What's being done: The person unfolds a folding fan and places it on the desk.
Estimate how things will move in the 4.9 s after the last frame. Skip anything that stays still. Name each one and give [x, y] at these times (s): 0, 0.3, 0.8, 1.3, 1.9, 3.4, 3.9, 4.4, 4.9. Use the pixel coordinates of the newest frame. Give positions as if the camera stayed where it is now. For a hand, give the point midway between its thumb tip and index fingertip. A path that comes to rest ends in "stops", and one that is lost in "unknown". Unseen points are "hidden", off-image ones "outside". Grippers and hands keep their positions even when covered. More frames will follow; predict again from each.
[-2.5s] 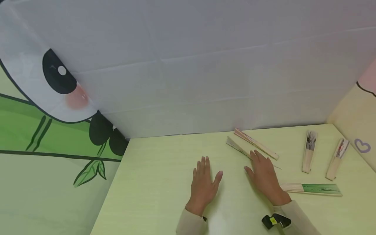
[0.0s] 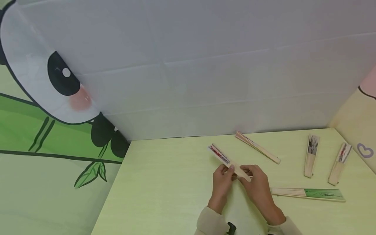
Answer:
white folding fan with red blossoms: [229, 163] [226, 165] [230, 168] [230, 164] [229, 161] [231, 156] stops
left hand: [227, 163] [227, 167] [228, 171] [224, 169] [219, 167] [211, 166] [210, 167] [208, 167] [206, 168]
right hand: [234, 173] [231, 174] [231, 175] [232, 172] [233, 170] [240, 166] stops

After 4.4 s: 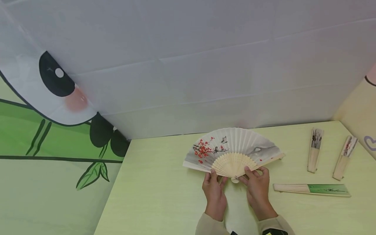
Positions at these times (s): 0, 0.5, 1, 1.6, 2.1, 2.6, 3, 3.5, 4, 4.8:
white folding fan with red blossoms: [233, 153] [233, 153] [221, 152] [187, 154] [169, 157] [162, 156] [163, 158] stops
left hand: [209, 165] [207, 166] [196, 166] [163, 166] [147, 169] [141, 167] [140, 169] [141, 168] [146, 164] [168, 160]
right hand: [244, 165] [244, 165] [231, 165] [196, 162] [178, 162] [169, 161] [167, 165] [176, 165] [186, 158] [214, 153]

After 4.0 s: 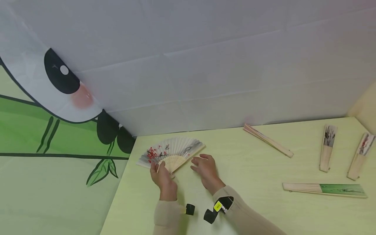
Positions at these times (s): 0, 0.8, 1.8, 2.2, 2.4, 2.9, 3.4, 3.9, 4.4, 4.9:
pink folding fan: [269, 140] [269, 140] [269, 140] [269, 140] [269, 140] [269, 137] [264, 142] [254, 145] [245, 151] [248, 156]
left hand: [153, 161] [175, 158] [206, 156] [217, 155] [222, 154] [233, 152] [240, 152] [239, 153] [241, 154] [244, 160]
right hand: [193, 156] [221, 151] [264, 140] [275, 134] [278, 135] [273, 142] [267, 147] [255, 154] [245, 162] [246, 162]

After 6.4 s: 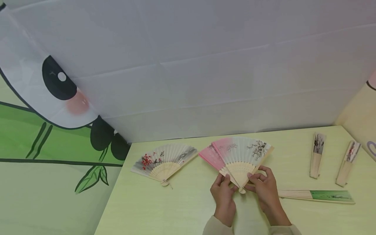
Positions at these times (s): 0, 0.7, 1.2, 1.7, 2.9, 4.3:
pink folding fan: [238, 163] [237, 161] [237, 161] [237, 160] [230, 156] [230, 158]
left hand: [221, 170] [218, 170] [216, 172] [214, 171] stops
right hand: [247, 169] [247, 171] [247, 172] [247, 172] [242, 164] [278, 189]

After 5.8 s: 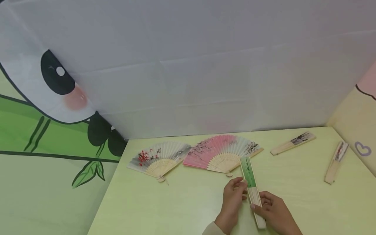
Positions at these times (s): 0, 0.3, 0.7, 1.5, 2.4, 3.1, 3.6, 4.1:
green folding fan: [252, 190] [245, 189] [245, 190] [245, 182] [256, 177] [261, 179] [263, 180] [261, 182]
left hand: [240, 179] [243, 182] [241, 183] [226, 180] [225, 186] [228, 190] [232, 197] [228, 203]
right hand: [246, 199] [239, 196] [241, 194] [253, 190] [269, 190] [275, 193] [276, 196] [293, 193]

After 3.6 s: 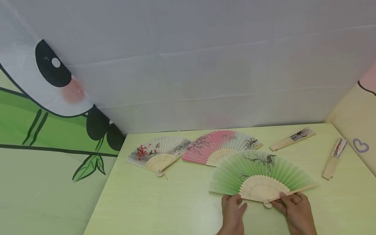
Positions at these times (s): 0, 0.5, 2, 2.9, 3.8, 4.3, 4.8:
folding fan with grey ink painting: [293, 139] [293, 139] [294, 138] [287, 138] [257, 153] [249, 160] [249, 165]
left hand: [230, 192] [227, 198] [240, 168] [242, 165] [241, 156] [241, 161] [242, 167]
right hand: [274, 191] [291, 188] [273, 140] [274, 144] [249, 160] [245, 167] [246, 167]

